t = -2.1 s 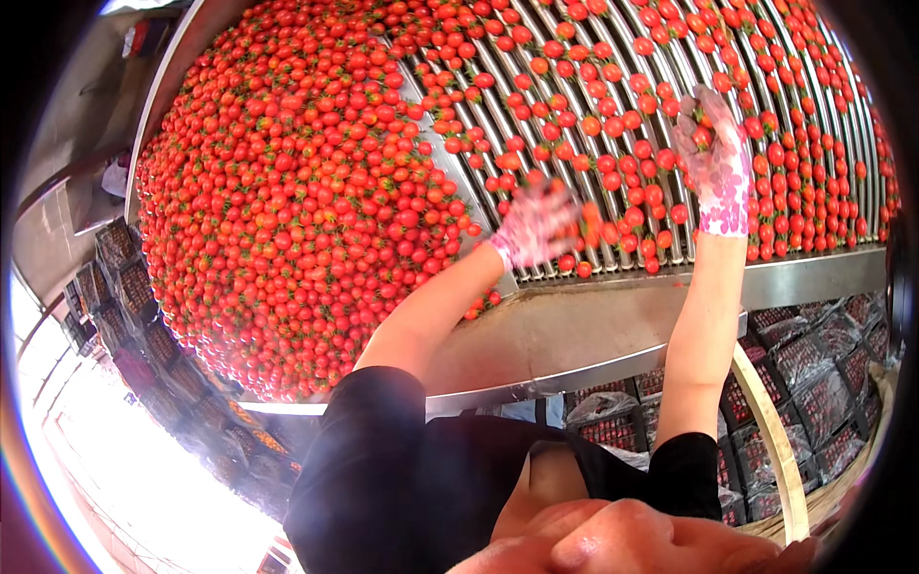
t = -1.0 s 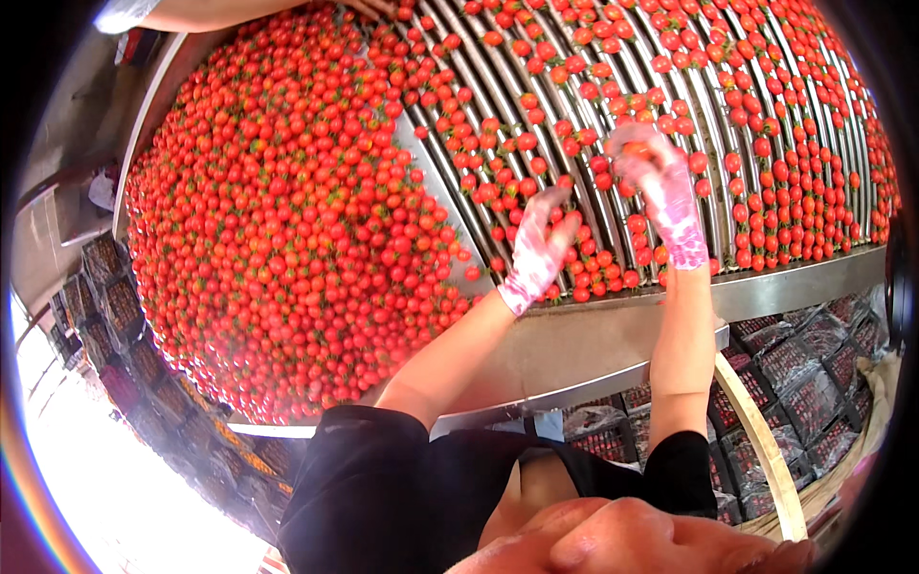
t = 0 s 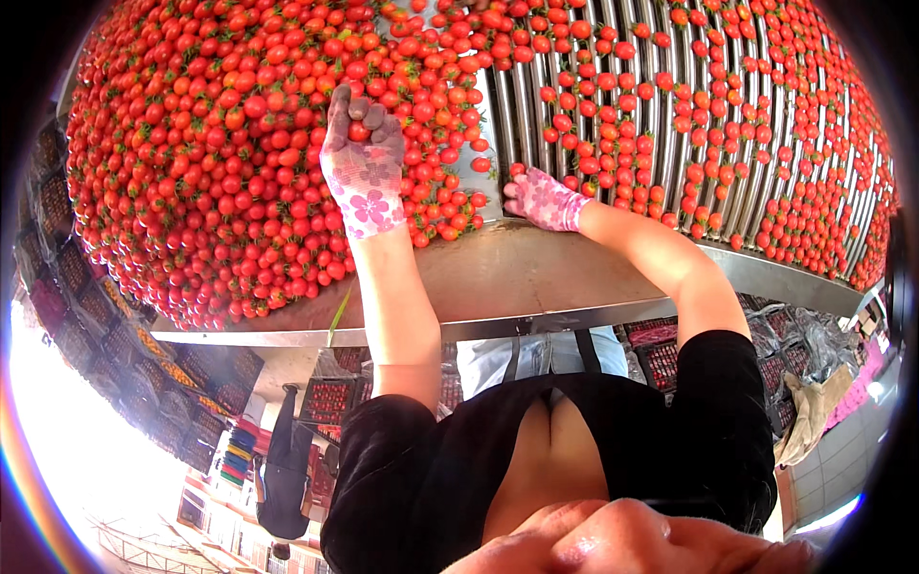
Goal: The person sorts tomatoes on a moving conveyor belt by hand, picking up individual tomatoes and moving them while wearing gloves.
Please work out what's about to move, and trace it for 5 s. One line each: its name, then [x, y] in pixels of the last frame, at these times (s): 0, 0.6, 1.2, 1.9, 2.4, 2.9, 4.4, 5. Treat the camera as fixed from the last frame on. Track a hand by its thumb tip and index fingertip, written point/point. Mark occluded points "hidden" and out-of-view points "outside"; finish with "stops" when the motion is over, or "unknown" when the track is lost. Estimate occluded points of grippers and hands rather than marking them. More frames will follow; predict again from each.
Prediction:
orange-red cherry tomato: hidden [452, 127] [412, 145] [404, 153] [402, 156] [405, 152] hidden hidden
small red cherry tomato: [359, 131] [384, 122] [410, 114] [398, 123] [394, 125] [397, 122] hidden hidden
left hand: [333, 104]/[342, 90] [403, 76]/[466, 75] [386, 92]/[404, 95] [371, 103]/[391, 101] [374, 105]/[394, 100] [374, 102]/[396, 98] [371, 188]/[353, 128] [483, 76]/[466, 28]
right hand: [526, 211]/[518, 206] [451, 152]/[457, 97] [690, 124]/[695, 97] [514, 56]/[507, 22] outside [580, 97]/[571, 58] [670, 328]/[669, 320] [616, 231]/[622, 233]

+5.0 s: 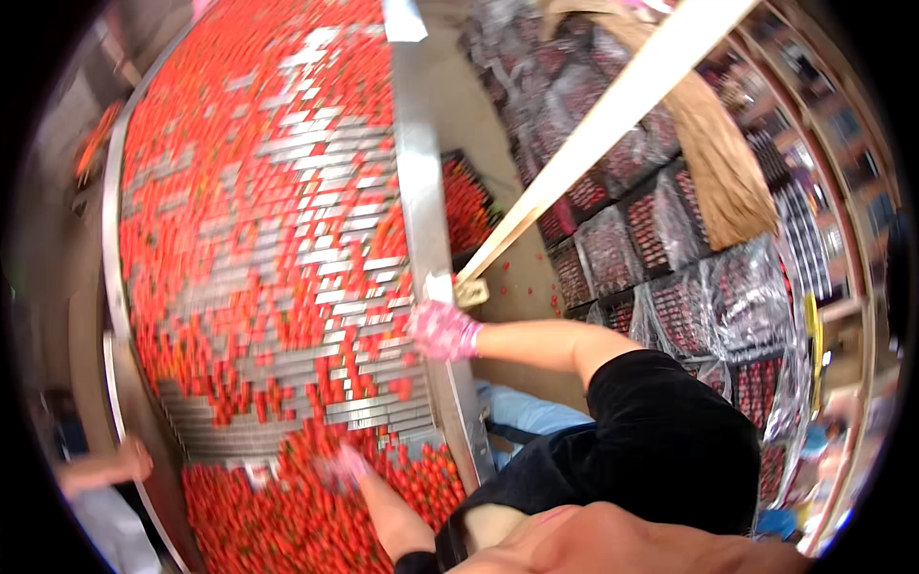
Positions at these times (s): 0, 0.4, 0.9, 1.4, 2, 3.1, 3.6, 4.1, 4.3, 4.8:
handful of red cherry tomatoes: hidden hidden hidden hidden hidden hidden hidden [358, 311] [345, 272] [333, 313]
left hand: [343, 429]/[311, 438] [345, 412]/[302, 418] [276, 414]/[246, 419] [308, 366]/[277, 379] [337, 411]/[319, 411] [332, 359]/[322, 361] [324, 340]/[315, 342] [322, 357]/[305, 355] [327, 371]/[317, 372] [322, 321]/[310, 323]
right hand: [428, 341]/[429, 334] [438, 292]/[426, 287] [441, 294]/[430, 292] [442, 303]/[431, 298] [436, 299]/[428, 296] [436, 301]/[425, 294] [426, 305]/[418, 296] [336, 288]/[339, 299] [326, 258]/[325, 266] [314, 293]/[308, 298]

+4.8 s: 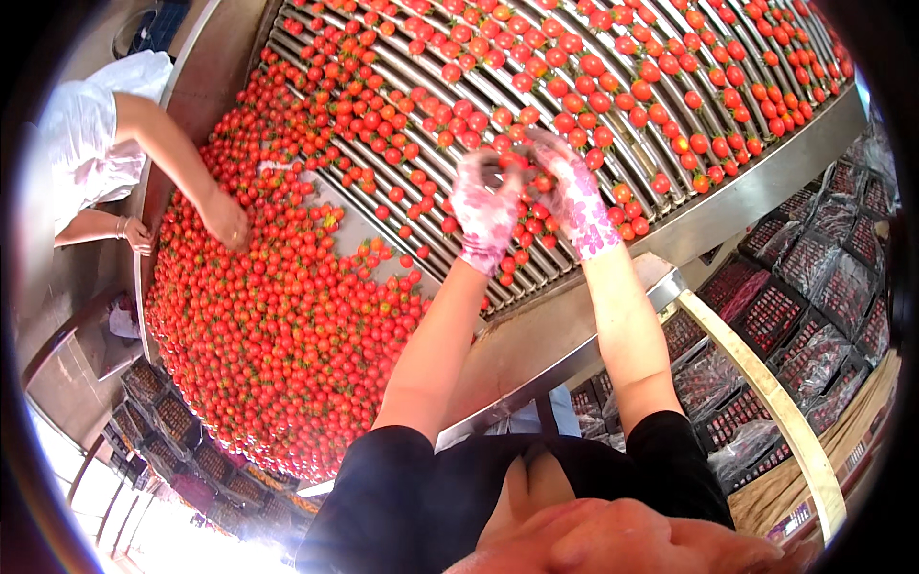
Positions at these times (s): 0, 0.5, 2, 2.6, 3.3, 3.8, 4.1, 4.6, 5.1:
handful of red cherry tomatoes: [540, 181] [547, 178] [616, 127] [591, 131] [538, 139] [560, 145] [548, 155] [546, 154] [562, 129]
left hand: [518, 168]/[506, 155] [587, 56]/[552, 13] [536, 209]/[511, 168] [408, 203]/[397, 204] [456, 219]/[424, 194] [494, 209]/[495, 174] [434, 106]/[406, 78] [389, 95]/[375, 84] [541, 132]/[533, 99]
right hand: [549, 147]/[532, 134] [582, 137]/[577, 170] [624, 90]/[619, 80] [577, 96]/[569, 86] [538, 119]/[528, 103] [540, 111]/[536, 106] [536, 112]/[529, 109] [538, 116]/[521, 108] [583, 94]/[552, 88]

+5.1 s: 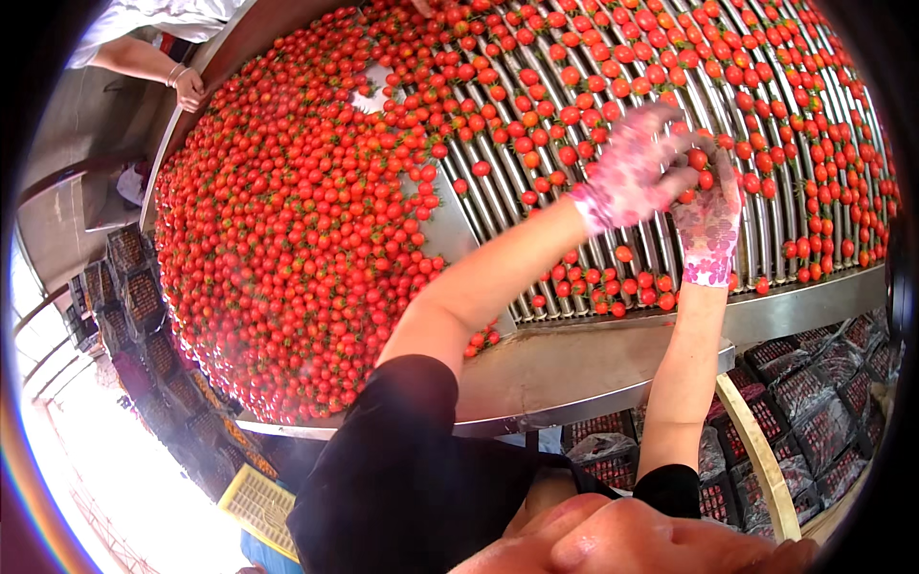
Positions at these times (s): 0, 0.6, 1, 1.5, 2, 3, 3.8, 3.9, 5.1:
handful of red cherry tomatoes: [696, 175] [653, 221] [664, 188] [660, 188] [692, 174] [703, 170] [697, 170] stops
left hand: [681, 168]/[690, 135] [649, 193]/[669, 175] [513, 92]/[501, 70] [548, 111]/[545, 105] [497, 76]/[493, 66] [511, 61]/[491, 42] [394, 117]/[362, 96] [400, 120]/[370, 101] [533, 157]/[535, 137]
right hand: [729, 154]/[702, 134] [654, 176]/[632, 170] [685, 152]/[660, 163] [674, 152]/[646, 140] [713, 154]/[692, 127] [739, 162]/[706, 124] [733, 156]/[702, 124] [735, 157]/[704, 125] [732, 161]/[696, 129]

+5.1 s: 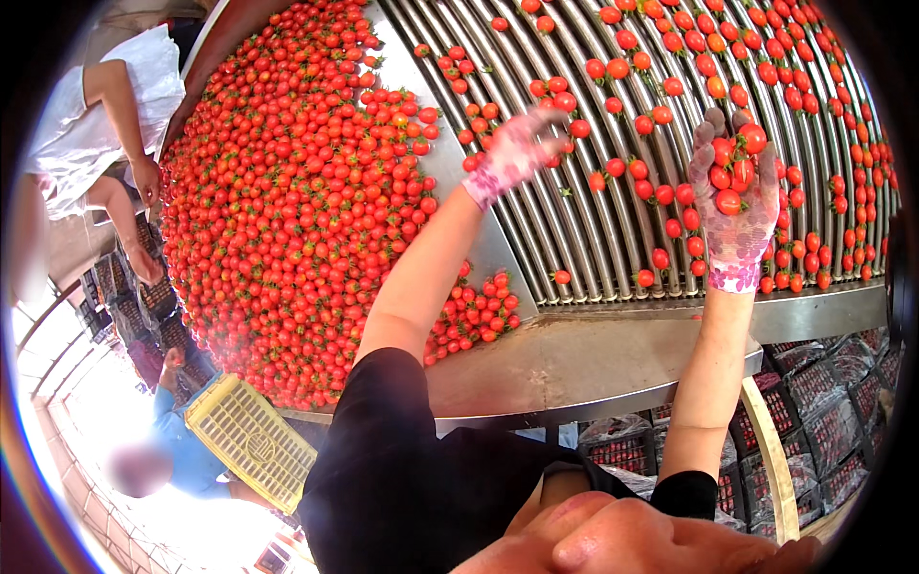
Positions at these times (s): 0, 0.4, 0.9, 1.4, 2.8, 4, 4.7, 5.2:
handful of red cherry tomatoes: [734, 166] [733, 166] [729, 172] [661, 195] hidden hidden hidden hidden
left hand: [554, 134]/[556, 113] [492, 82]/[457, 60] [533, 85]/[512, 71] [560, 195]/[542, 143] [445, 216]/[428, 156] [521, 217]/[505, 177] [644, 208]/[636, 163] [460, 69]/[409, 47]
right hand: [770, 154]/[734, 115] [771, 153]/[738, 115] [758, 147]/[715, 118] [722, 173]/[668, 147] [679, 326]/[684, 320] [673, 331]/[678, 326] [664, 334]/[674, 325] [666, 336]/[672, 329]

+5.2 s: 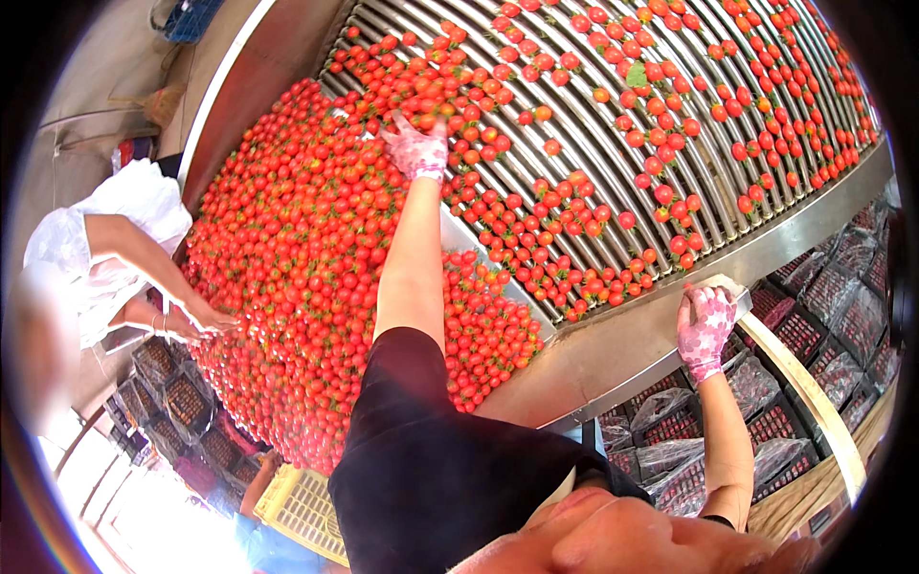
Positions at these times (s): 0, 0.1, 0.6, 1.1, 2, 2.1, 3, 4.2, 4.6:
left hand: [439, 123]/[386, 112] [423, 104]/[375, 99] [631, 96]/[626, 64] [611, 198]/[615, 198] [416, 319]/[409, 314] [417, 323]/[409, 318] [431, 312]/[422, 306] [424, 315]/[412, 313] [411, 326]/[401, 325]
right hand: [688, 300]/[691, 293] [686, 300]/[688, 292] [688, 306]/[692, 299] [676, 293]/[683, 286] [588, 108]/[569, 85] [521, 105]/[498, 83] [588, 223]/[564, 202] [416, 130]/[397, 100] [516, 213]/[491, 203]

